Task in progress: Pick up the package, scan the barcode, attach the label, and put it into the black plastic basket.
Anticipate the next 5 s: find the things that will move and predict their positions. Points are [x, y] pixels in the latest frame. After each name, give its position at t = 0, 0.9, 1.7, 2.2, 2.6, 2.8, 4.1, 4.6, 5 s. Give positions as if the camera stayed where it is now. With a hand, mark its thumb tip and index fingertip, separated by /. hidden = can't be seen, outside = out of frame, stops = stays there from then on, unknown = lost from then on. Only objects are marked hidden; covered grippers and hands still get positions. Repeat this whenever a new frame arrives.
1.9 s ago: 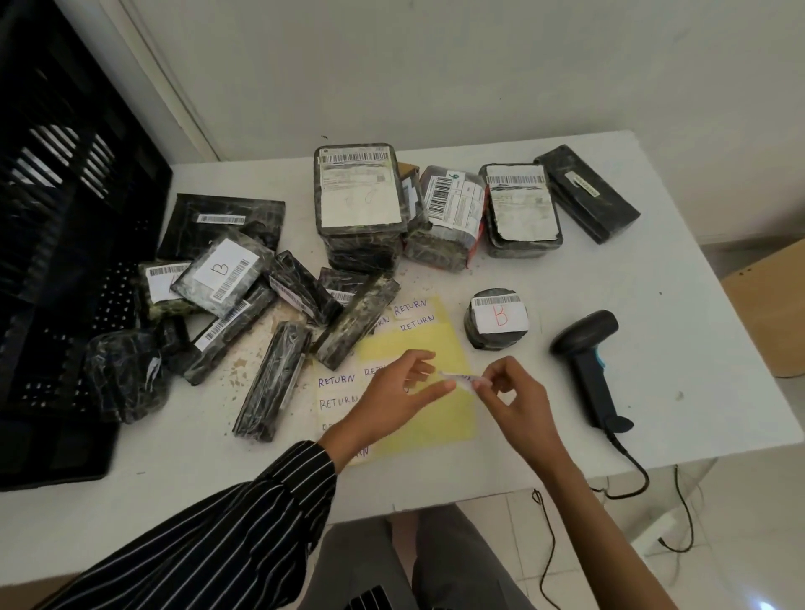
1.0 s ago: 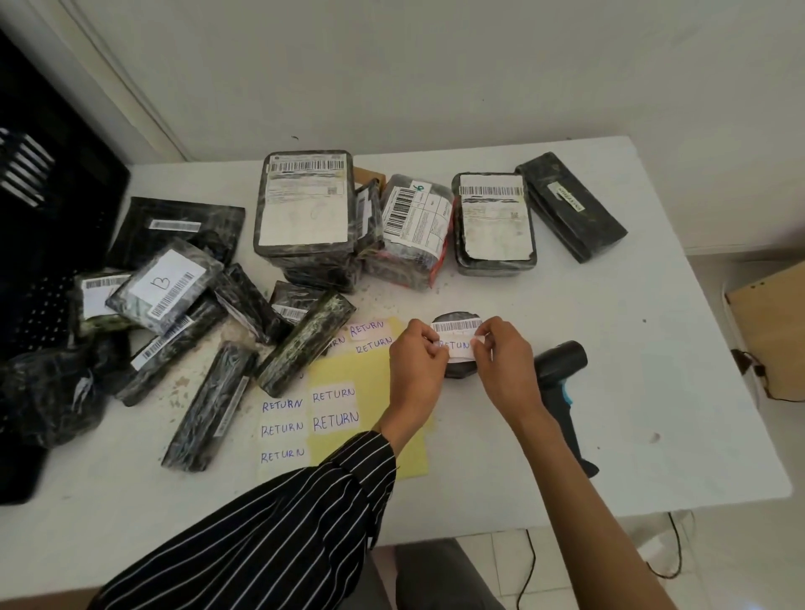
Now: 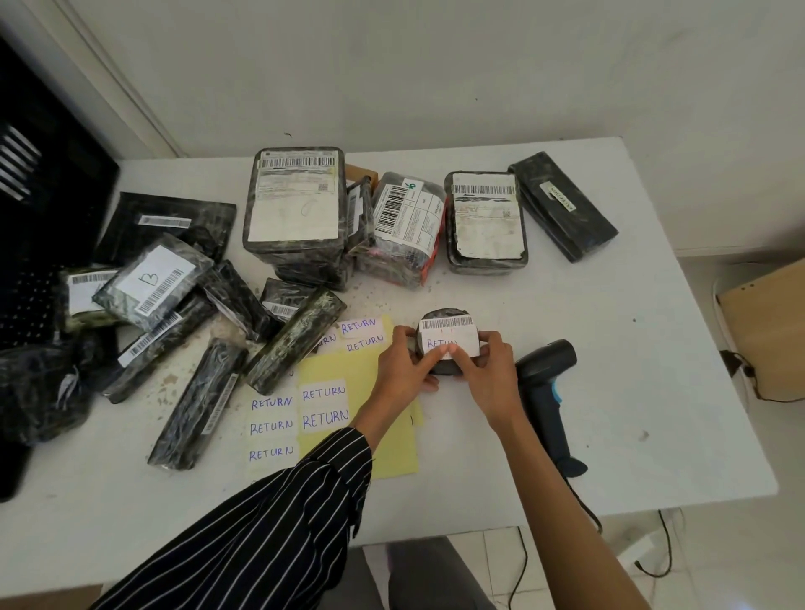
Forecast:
round black package: [448, 341] [278, 340] outside outside outside outside outside stops
white RETUN sticker: [445, 345] [268, 347] outside outside outside outside outside stops
left hand: [446, 344]/[421, 337] [223, 328]/[232, 301] outside outside outside outside outside [125, 321]/[124, 317] [112, 308]/[109, 312]
right hand: [447, 343]/[465, 337] [315, 318]/[315, 302] outside outside outside outside [42, 272]/[26, 271] [170, 264]/[196, 239] [152, 258]/[169, 243]

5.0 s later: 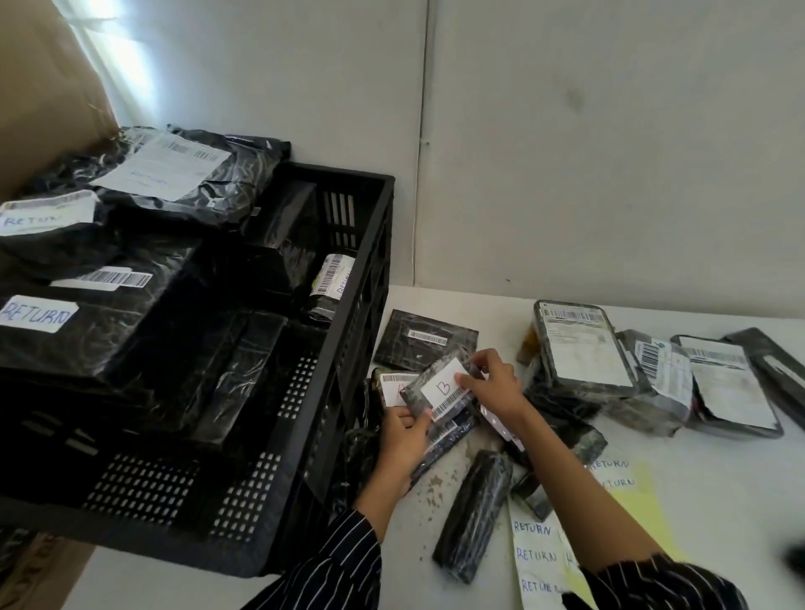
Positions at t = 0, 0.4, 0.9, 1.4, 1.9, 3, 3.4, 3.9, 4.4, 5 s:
flat rectangular package marked B: [443, 387] [531, 429] [694, 528] [699, 509] [677, 482] [692, 494] stops
yellow sticker backing sheet: [585, 535] [585, 535] [585, 535] [585, 535] [585, 535] [585, 535] [585, 535] [581, 551] [584, 552] [589, 551]
left hand: [428, 409]/[416, 411] [503, 437]/[498, 423] [655, 522]/[658, 512] [666, 501]/[659, 489] [652, 482]/[637, 470] [664, 482]/[655, 481] [633, 527]/[626, 506] [599, 598]/[597, 511] stops
right hand: [455, 373]/[467, 362] [564, 422]/[572, 415] outside outside outside [799, 597]/outside [773, 579]/outside [610, 575]/[612, 550] [623, 564]/[615, 561] [625, 601]/[619, 583]

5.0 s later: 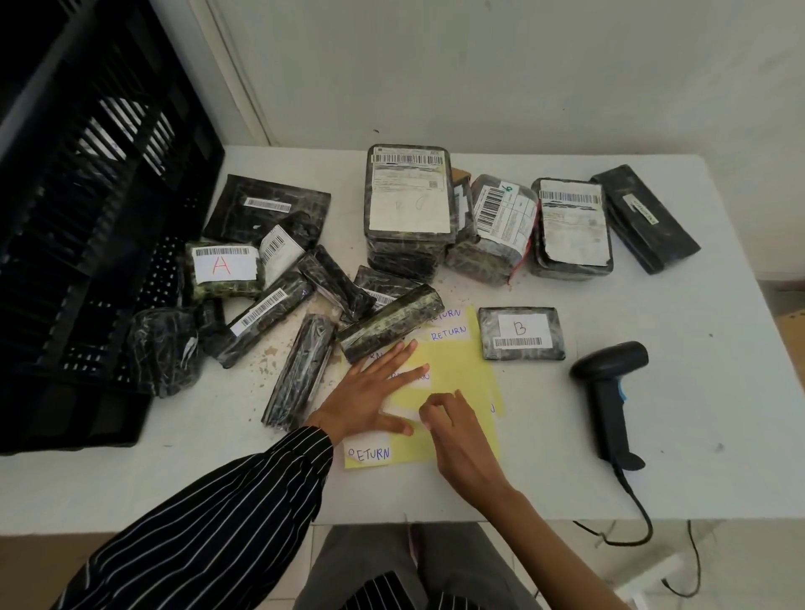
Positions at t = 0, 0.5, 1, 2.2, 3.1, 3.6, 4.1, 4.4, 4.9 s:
flat rectangular package marked B: [521, 333] [521, 333] [514, 333] [514, 334] [525, 331] [445, 254] outside outside [93, 110]
white RETURN sticker: [405, 413] [516, 361] [518, 323] [516, 324] [516, 325] [434, 244] outside outside [77, 102]
left hand: [413, 429]/[428, 361] [454, 363]/[456, 346] [494, 328]/[505, 301] [479, 347]/[498, 329] [494, 339]/[501, 313] [410, 257]/[409, 241] outside outside [52, 102]/[63, 90]
right hand: [438, 427]/[424, 414] [515, 367]/[533, 363] [521, 327]/[536, 318] [534, 313]/[540, 302] [549, 306]/[566, 309] [477, 181]/[496, 186] [81, 105]/[79, 102] outside outside

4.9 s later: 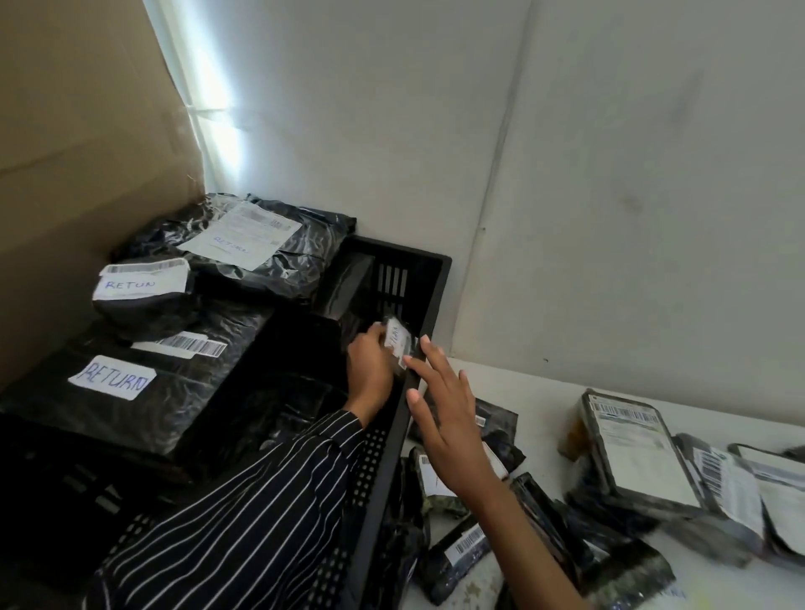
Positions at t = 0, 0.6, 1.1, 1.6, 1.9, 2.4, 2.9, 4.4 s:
black pouch with large barcode label: [496, 458] [496, 458] [489, 463] [482, 467] [499, 467] [676, 563] outside outside
left hand: [383, 338]/[387, 329] [396, 361]/[387, 320] [393, 324]/[394, 299] [445, 433]/[431, 365] [482, 452]/[476, 396] [660, 573]/[623, 530] outside [730, 595]/[742, 601]
right hand: [412, 386]/[403, 354] [414, 385]/[405, 352] [448, 404]/[450, 368] [485, 450]/[513, 446] [506, 448]/[528, 445] [724, 548]/[712, 531] outside outside

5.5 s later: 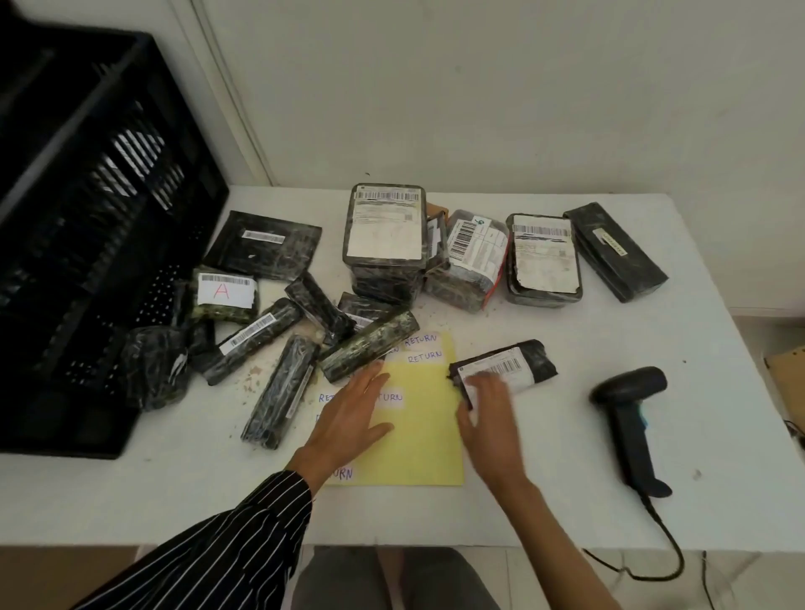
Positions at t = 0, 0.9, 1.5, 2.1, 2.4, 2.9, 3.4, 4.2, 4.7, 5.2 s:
black pouch with large barcode label: [503, 370] [503, 370] [503, 370] [503, 370] [503, 370] [503, 370] [498, 369] [497, 369] [500, 367] [512, 340]
white RETURN sticker: [386, 397] [383, 413] [381, 423] [433, 415] [495, 402] [499, 389] [493, 388] [493, 384] [497, 382] [506, 360]
yellow sticker backing sheet: [396, 415] [400, 431] [404, 432] [395, 430] [390, 418] stops
left hand: [394, 418]/[388, 366] [381, 431]/[397, 379] [375, 443]/[402, 385] [374, 443]/[403, 380] [421, 420]/[426, 400] [477, 393]/[479, 387] [477, 387]/[477, 385] [493, 394]/[467, 374] [485, 399]/[468, 378] [470, 359]/[467, 357]
right hand: [464, 401]/[465, 382] [403, 399]/[400, 401] [406, 431]/[395, 421] [446, 418]/[449, 420] [492, 404]/[514, 401] [511, 384]/[518, 381] [501, 382]/[509, 376] [512, 378]/[524, 342] [522, 361]/[541, 339] [541, 324]/[553, 318]

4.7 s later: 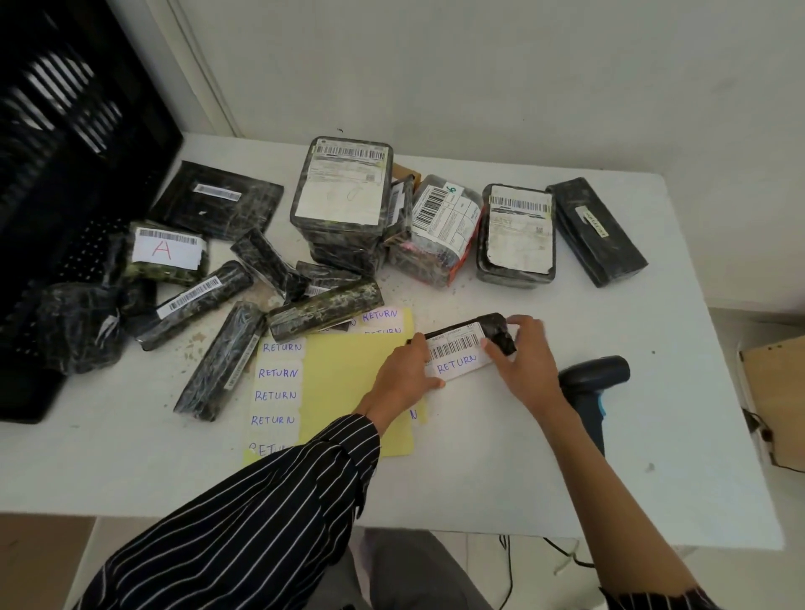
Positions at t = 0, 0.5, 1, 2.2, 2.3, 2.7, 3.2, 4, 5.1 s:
black pouch with large barcode label: [462, 347] [471, 321] [270, 191] [61, 87] [71, 89] outside outside outside hidden
small narrow black package: [268, 265] [268, 265] [268, 265] [268, 265] [268, 265] [268, 265] [262, 259] [299, 253] [455, 347]
white RETURN sticker: [457, 363] [462, 342] [274, 225] [53, 87] [64, 88] hidden hidden hidden hidden
left hand: [442, 380]/[427, 357] [423, 338]/[420, 336] [215, 203]/[206, 171] [20, 84]/[26, 68] [43, 110]/[28, 66] outside [142, 194]/[145, 200] [221, 217]/[231, 211] [414, 345]/[413, 333]
right hand: [484, 342]/[507, 321] [501, 305]/[516, 299] [293, 130]/[299, 118] outside outside outside [269, 274]/[285, 265] [267, 263]/[289, 251] [561, 419]/[597, 410]

